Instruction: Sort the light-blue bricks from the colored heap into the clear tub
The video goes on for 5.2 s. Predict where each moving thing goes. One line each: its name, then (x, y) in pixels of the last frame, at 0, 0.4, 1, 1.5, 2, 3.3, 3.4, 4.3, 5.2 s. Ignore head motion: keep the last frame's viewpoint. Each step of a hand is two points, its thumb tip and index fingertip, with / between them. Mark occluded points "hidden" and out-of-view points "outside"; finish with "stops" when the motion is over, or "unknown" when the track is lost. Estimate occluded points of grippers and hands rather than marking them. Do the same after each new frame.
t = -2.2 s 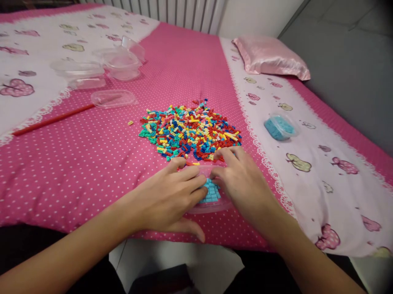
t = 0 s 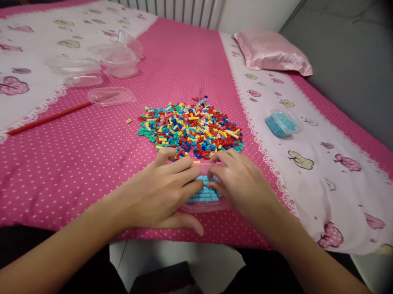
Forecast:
light-blue brick: hidden hidden hidden (188, 163) (197, 165) (193, 182) (192, 187) hidden hidden
left hand: (211, 231)/(200, 188) (204, 229)/(196, 183) (197, 171)/(208, 157) (194, 167)/(196, 149) (191, 163)/(192, 165) (184, 192)/(187, 175) (180, 204)/(187, 178) (185, 193)/(188, 179) (185, 193)/(187, 179)
right hand: (211, 182)/(210, 177) (210, 183)/(210, 177) (211, 162)/(209, 161) (190, 168)/(187, 165) (199, 164)/(197, 163) (198, 180)/(193, 182) (196, 185)/(194, 189) (186, 183)/(187, 184) (185, 178)/(187, 182)

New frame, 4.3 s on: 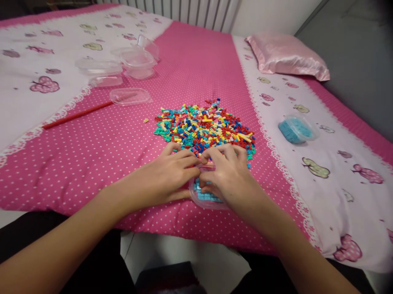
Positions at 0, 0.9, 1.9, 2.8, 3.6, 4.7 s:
left hand: (200, 191)/(203, 178) (200, 191)/(202, 178) (179, 147)/(182, 144) (193, 158)/(191, 153) (191, 156)/(192, 158) (192, 160)/(189, 164)
right hand: (199, 182)/(201, 182) (199, 177)/(201, 181) (233, 169)/(224, 158) (235, 168)/(222, 166) (236, 167)/(224, 166) (234, 170)/(223, 167)

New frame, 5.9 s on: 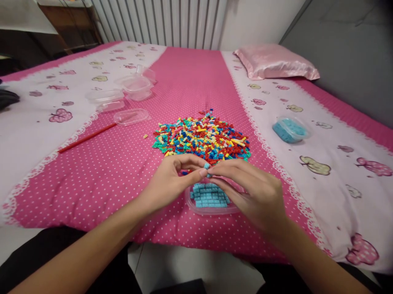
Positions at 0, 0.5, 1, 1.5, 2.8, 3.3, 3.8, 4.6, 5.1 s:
light-blue brick: (207, 166) (192, 181) (191, 181) (192, 184) hidden hidden hidden hidden hidden
light-blue brick: (209, 176) (206, 193) hidden hidden hidden hidden hidden hidden hidden
left hand: (212, 172)/(211, 170) (188, 183)/(191, 182) (190, 182)/(194, 183) (190, 183)/(197, 183) (204, 200)/(201, 191) (203, 198)/(202, 191) (197, 178)/(198, 185) (199, 182)/(200, 187) (201, 175)/(211, 168)
right hand: (214, 179)/(210, 175) (214, 190)/(210, 195) (213, 195)/(209, 200) (216, 190)/(211, 199) (215, 188)/(214, 193) (215, 190)/(212, 192) (216, 194)/(215, 192) (210, 194)/(210, 191) (240, 151)/(241, 139)

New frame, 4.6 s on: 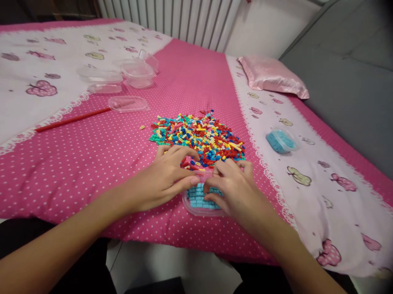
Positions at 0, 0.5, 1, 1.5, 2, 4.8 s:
left hand: (199, 181)/(198, 186) (200, 175)/(210, 169) (206, 181)/(213, 171) (195, 165)/(202, 153) (187, 147)/(185, 144) (187, 158)/(191, 148)
right hand: (205, 195)/(206, 191) (236, 155)/(238, 143) (217, 162)/(225, 143) (226, 153)/(229, 144) (238, 147)/(242, 141) (227, 153)/(230, 145)

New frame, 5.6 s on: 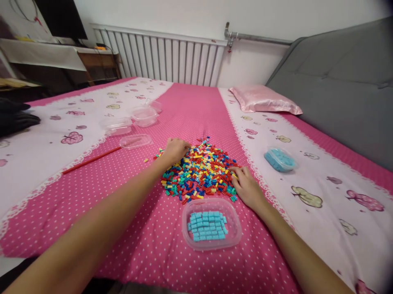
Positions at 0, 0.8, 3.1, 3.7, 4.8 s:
small bunch of light-blue bricks: hidden hidden hidden (207, 172) (227, 170)
left hand: (191, 150)/(188, 146) (190, 149)/(187, 145) (188, 156)/(186, 154) (210, 177)/(210, 176) (230, 174)/(226, 173)
right hand: (227, 177)/(229, 169) (227, 178)/(228, 170) (228, 176)/(229, 168) (207, 174)/(206, 170) (227, 160)/(219, 159)

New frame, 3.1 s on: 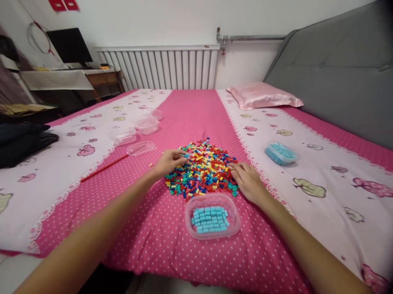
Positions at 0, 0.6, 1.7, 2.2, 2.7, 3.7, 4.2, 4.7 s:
small bunch of light-blue bricks: hidden (206, 170) (226, 168) (230, 171) (234, 170) stops
left hand: (188, 158)/(187, 157) (209, 175)/(209, 175) (228, 171)/(225, 171) (205, 147)/(200, 145) (190, 149)/(186, 144) (192, 151)/(189, 146) (193, 155)/(191, 150) (192, 157)/(191, 152)
right hand: (228, 174)/(229, 166) (205, 172)/(205, 169) (225, 158)/(218, 158) (230, 157)/(222, 157) stops

